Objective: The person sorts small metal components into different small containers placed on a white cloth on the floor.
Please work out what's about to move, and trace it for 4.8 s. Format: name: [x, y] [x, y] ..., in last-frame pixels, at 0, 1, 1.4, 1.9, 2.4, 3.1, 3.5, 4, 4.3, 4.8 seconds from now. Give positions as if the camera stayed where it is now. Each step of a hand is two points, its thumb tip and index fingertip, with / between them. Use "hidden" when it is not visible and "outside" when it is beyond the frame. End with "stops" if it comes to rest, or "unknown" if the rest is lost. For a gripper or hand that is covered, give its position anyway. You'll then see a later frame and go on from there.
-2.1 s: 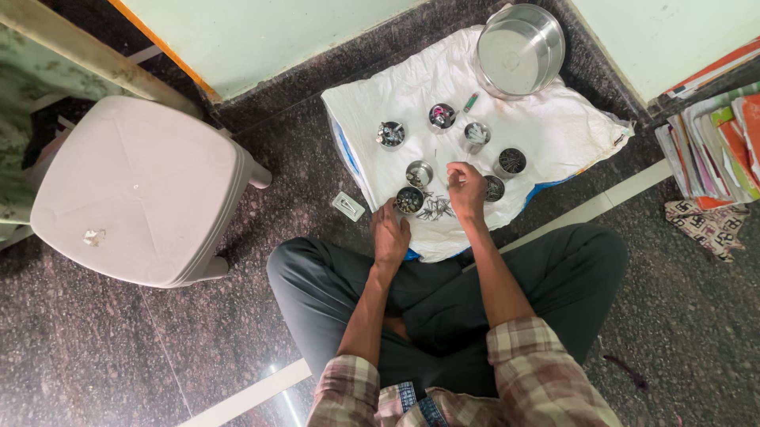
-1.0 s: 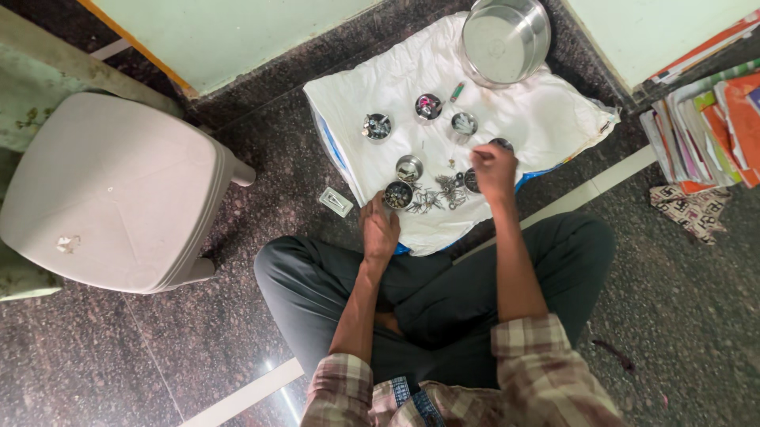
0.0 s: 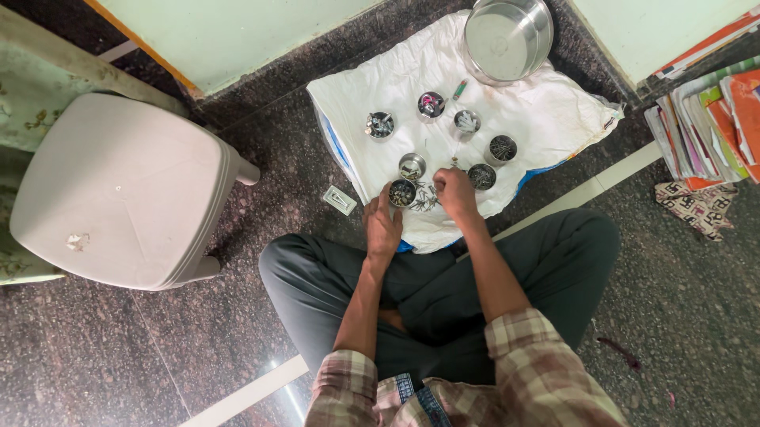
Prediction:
right hand: [437, 184]/[438, 179] [445, 161]/[442, 150] [428, 189]/[429, 181] [429, 186]/[429, 182] [433, 185]/[430, 179] [425, 192]/[426, 187] [434, 172]/[438, 170] [432, 168]/[428, 160] [452, 170]/[446, 167] [431, 187]/[426, 183]

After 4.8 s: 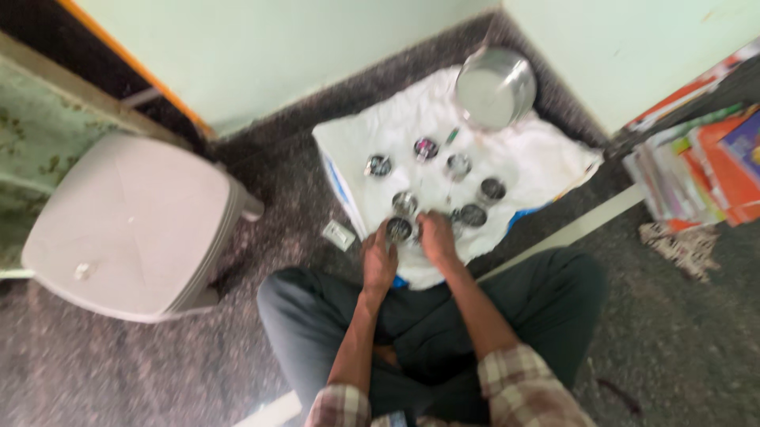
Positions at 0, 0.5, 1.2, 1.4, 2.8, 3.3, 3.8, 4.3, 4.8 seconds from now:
right hand: [423, 226]/[419, 223] [423, 213]/[423, 209] [432, 235]/[433, 227] [432, 236]/[430, 234] [417, 210]/[416, 199] [455, 221]/[458, 208] [451, 216]/[452, 214] [437, 217]/[436, 208] [418, 230]/[416, 215]

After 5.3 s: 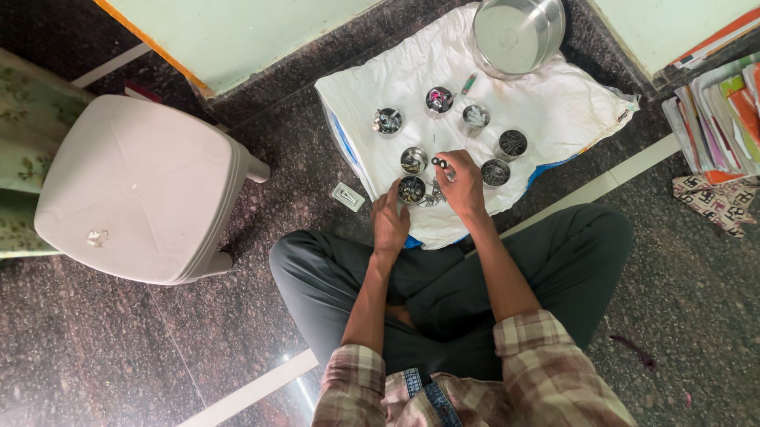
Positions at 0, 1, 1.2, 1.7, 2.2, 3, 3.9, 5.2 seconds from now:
left hand: [404, 209]/[396, 179] [404, 209]/[396, 179] [403, 208]/[395, 178] [402, 209]/[395, 179] [401, 209]/[395, 179] [402, 208]/[394, 180] [404, 204]/[397, 175] [457, 252]/[477, 231]
right hand: [436, 169]/[438, 154] [451, 184]/[449, 180] [443, 196]/[435, 190] [439, 183]/[439, 169] [429, 172]/[430, 158] [435, 198]/[431, 192] [435, 200]/[434, 195] [431, 187]/[437, 185]

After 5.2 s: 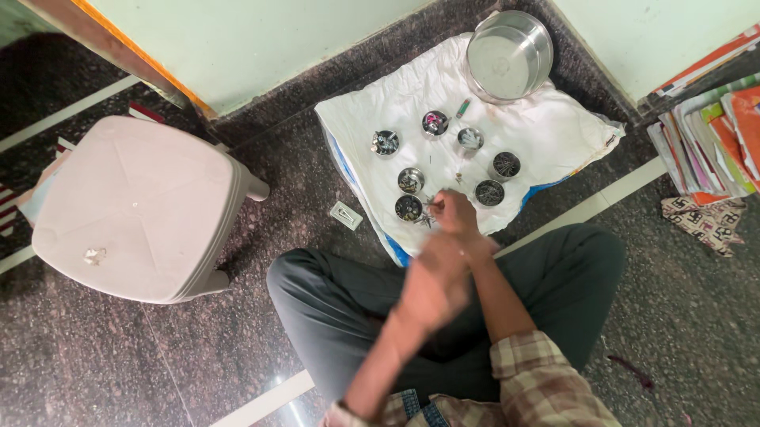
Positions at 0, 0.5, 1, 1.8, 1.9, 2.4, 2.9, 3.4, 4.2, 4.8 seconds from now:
right hand: [431, 206]/[436, 203] [434, 202]/[432, 200] [450, 185]/[444, 180] [436, 215]/[435, 209] [436, 215]/[435, 207] [435, 215]/[434, 205] [426, 193]/[425, 183] [448, 182]/[445, 176] [426, 215]/[425, 212] [427, 186]/[424, 177]

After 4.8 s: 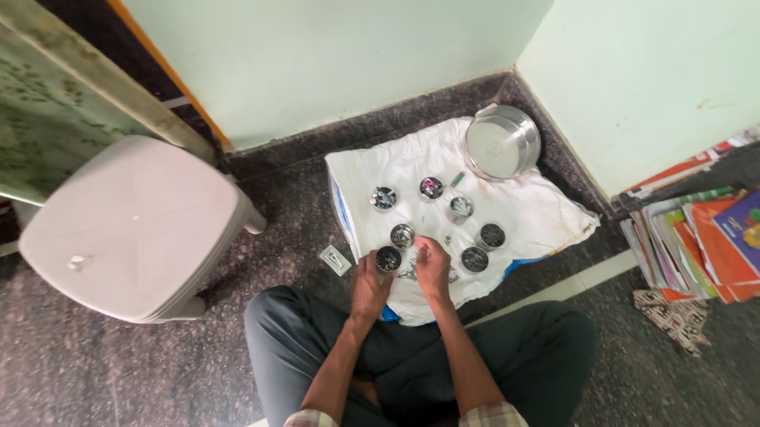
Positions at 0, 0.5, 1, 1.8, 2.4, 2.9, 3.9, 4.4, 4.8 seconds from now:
right hand: [419, 246]/[416, 238] [415, 273]/[416, 268] [420, 251]/[417, 246] [424, 273]/[422, 269] [418, 274]/[420, 272] [417, 273]/[417, 269] [437, 259]/[434, 249] [421, 251]/[423, 244] [450, 250]/[449, 246]

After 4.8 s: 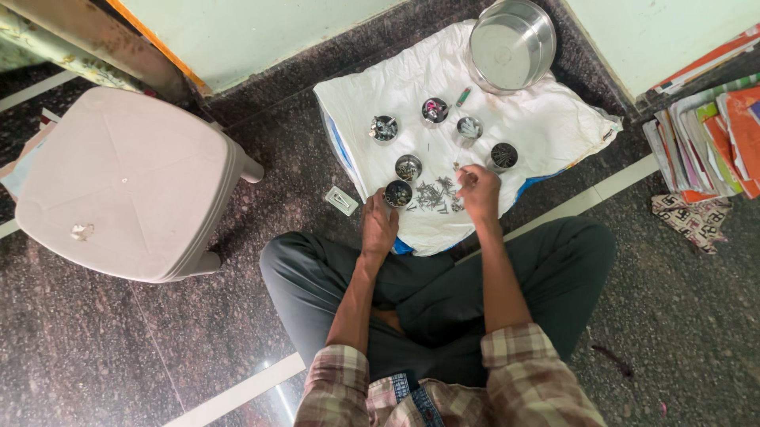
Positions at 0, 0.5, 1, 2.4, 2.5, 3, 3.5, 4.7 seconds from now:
left hand: [395, 210]/[383, 188] [396, 210]/[384, 188] [394, 211]/[382, 189] [394, 213]/[382, 191] [395, 212]/[383, 190] [399, 211]/[394, 194] [399, 212]/[397, 203] [398, 212]/[384, 194]
right hand: [459, 175]/[458, 171] [453, 202]/[453, 198] [431, 185]/[426, 184] [445, 183]/[439, 178] [458, 182]/[451, 179] [457, 198]/[458, 194] [452, 193]/[451, 191] [462, 173]/[462, 168]

